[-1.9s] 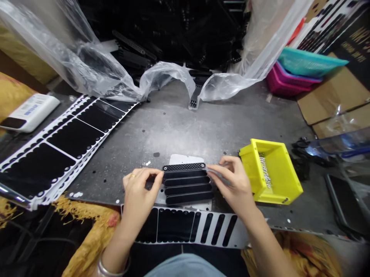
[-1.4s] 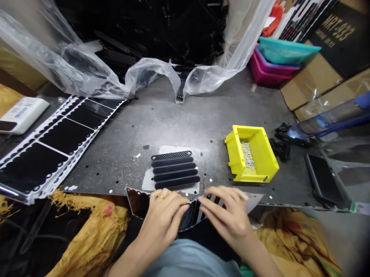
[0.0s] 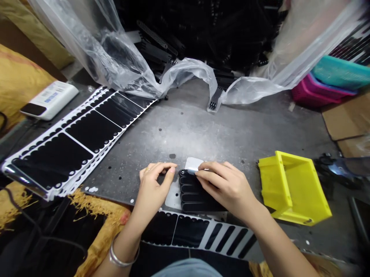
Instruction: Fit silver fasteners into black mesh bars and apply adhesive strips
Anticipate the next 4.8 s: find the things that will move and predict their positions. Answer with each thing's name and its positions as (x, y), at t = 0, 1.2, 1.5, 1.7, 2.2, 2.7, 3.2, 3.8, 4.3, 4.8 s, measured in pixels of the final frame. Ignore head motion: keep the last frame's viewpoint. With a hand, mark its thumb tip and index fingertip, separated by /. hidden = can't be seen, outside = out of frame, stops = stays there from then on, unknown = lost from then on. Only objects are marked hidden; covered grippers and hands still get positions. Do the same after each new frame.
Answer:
white backing sheet of black strips: (199, 233) (199, 233) (199, 233) (199, 233) (199, 233) (199, 233) (228, 247) (216, 236) (194, 237) (194, 237)
bunch of five black mesh bars: (199, 192) (199, 192) (199, 192) (199, 192) (260, 209) (205, 188) stops
black adhesive strip: (247, 245) (247, 245) (247, 245) (247, 245) (247, 245) (247, 245) (261, 257) (295, 240) (203, 204) (204, 202)
left hand: (173, 169)/(178, 168) (181, 169)/(181, 174) (181, 168)/(179, 173) (197, 183)/(189, 160) (248, 242)/(225, 170) (205, 225)/(181, 162) (248, 252)/(256, 229) (229, 226)/(236, 223) (176, 200)/(180, 200) (182, 198)/(181, 204)
right hand: (201, 178)/(195, 176) (221, 171)/(217, 173) (221, 172)/(216, 174) (247, 171)/(242, 162) (253, 260)/(265, 171) (216, 186)/(232, 160) (262, 242)/(253, 241) (309, 247)/(304, 235) (192, 210)/(188, 206) (210, 212)/(206, 201)

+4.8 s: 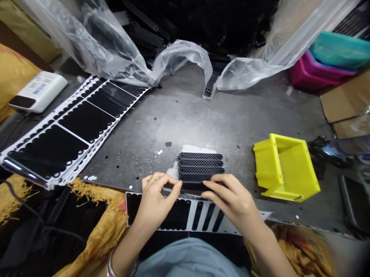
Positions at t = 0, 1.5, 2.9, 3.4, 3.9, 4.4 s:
white backing sheet of black strips: (190, 215) (203, 215) (204, 218) (208, 223) (211, 231) (198, 211)
black adhesive strip: (218, 220) (283, 209) (200, 178) stops
black adhesive strip: (208, 217) (208, 217) (208, 217) (220, 225) (212, 173) (195, 171)
left hand: (178, 182)/(177, 188) (210, 193)/(219, 184) (178, 173)/(175, 179) (206, 215)/(219, 212) (200, 212)/(209, 210) (174, 168)/(178, 170)
right hand: (204, 193)/(201, 183) (270, 208)/(279, 194) (218, 180)/(212, 179) (226, 216)/(221, 208) (217, 180)/(207, 167) (191, 174)/(184, 172)

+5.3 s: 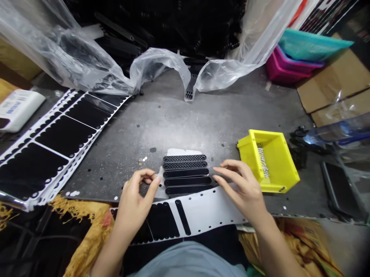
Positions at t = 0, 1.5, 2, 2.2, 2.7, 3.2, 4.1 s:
white backing sheet of black strips: (182, 217) (182, 217) (182, 217) (182, 217) (210, 234) (200, 234) (184, 215)
black adhesive strip: (183, 217) (179, 167) (183, 166) stops
black adhesive strip: hidden hidden hidden hidden (208, 220) (210, 237) (174, 160)
left hand: (158, 180)/(155, 178) (162, 165)/(164, 169) (164, 164)/(162, 170) (160, 174)/(159, 172) (198, 211)/(201, 219) (189, 207)/(192, 213) (162, 157)/(167, 160)
right hand: (217, 177)/(212, 170) (173, 171)/(168, 169) (199, 165)/(193, 164) (215, 178)/(209, 169) (216, 222)/(210, 209) (218, 244)/(217, 244) (171, 164)/(167, 164)

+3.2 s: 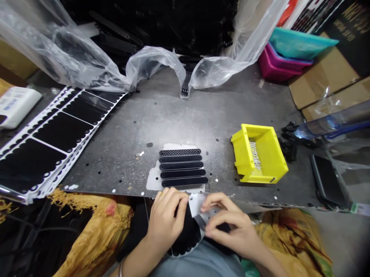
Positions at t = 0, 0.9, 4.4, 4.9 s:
white backing sheet of black strips: (193, 221) (188, 213) stops
black adhesive strip: (202, 224) (169, 154) hidden hidden
left hand: (183, 198)/(186, 203) (158, 152)/(162, 155) unknown
right hand: (210, 230)/(209, 230) (166, 157)/(163, 158) (108, 62)/(106, 51) (121, 68)/(119, 58)

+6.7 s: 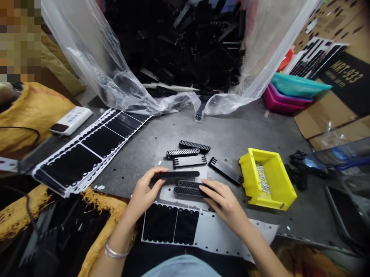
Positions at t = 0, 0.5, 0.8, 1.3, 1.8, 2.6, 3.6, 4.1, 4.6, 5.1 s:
yellow plastic bin: (267, 179) (267, 179) (267, 179) (267, 179) (267, 179) (267, 179) (267, 179) (264, 174) (268, 164) (263, 176)
pair of black mesh bars: (190, 189) (197, 188) (197, 188) (202, 186) (197, 189) (199, 187) (199, 186) (195, 188) stops
black mesh bar: (176, 175) (190, 206) (196, 210) (198, 197) (196, 199) (200, 198) (198, 198) (195, 199) stops
black mesh bar: (225, 171) (225, 171) (225, 171) (225, 171) (197, 177) (199, 181) (197, 177) stops
black mesh bar: (190, 161) (190, 161) (190, 161) (190, 161) (190, 161) (190, 161) (196, 171) stops
left hand: (164, 178)/(166, 173) (170, 189)/(162, 189) (181, 204)/(178, 210) (196, 200)/(196, 178) (191, 202)/(187, 170) (201, 201)/(199, 171) (194, 196)/(192, 166) (192, 196)/(185, 161) stops
right hand: (209, 198)/(201, 187) (208, 229)/(203, 217) (209, 218)/(205, 207) (217, 196)/(215, 189) (210, 179)/(199, 175) (218, 182)/(211, 173) (261, 164)/(248, 149) (278, 176)/(268, 170) (287, 163)/(279, 160) (278, 185)/(281, 167)

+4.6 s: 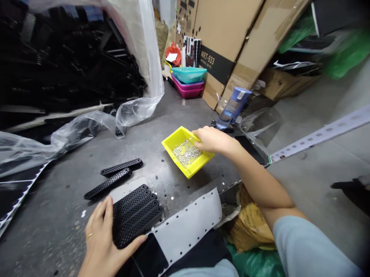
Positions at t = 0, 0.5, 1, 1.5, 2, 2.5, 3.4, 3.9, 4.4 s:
yellow plastic bin: (187, 152) (192, 162) stops
pinch of silver fasteners: hidden hidden (188, 156) (186, 155) (125, 215) (126, 216) (130, 219) stops
left hand: (140, 228)/(109, 198) (140, 229)/(109, 200) (143, 235)/(108, 205) (144, 237)/(106, 207) (136, 235)/(117, 206) (111, 217)/(116, 215) (119, 222)/(126, 215) (106, 229)/(112, 223) (109, 236)/(113, 225)
right hand: (199, 144)/(195, 142) (205, 162)/(201, 146) (187, 162)/(182, 155) (185, 157)/(183, 158) (145, 218)/(127, 219) (144, 193)/(145, 193) (137, 206)/(138, 207) (149, 193)/(147, 193) (149, 211)/(143, 202)

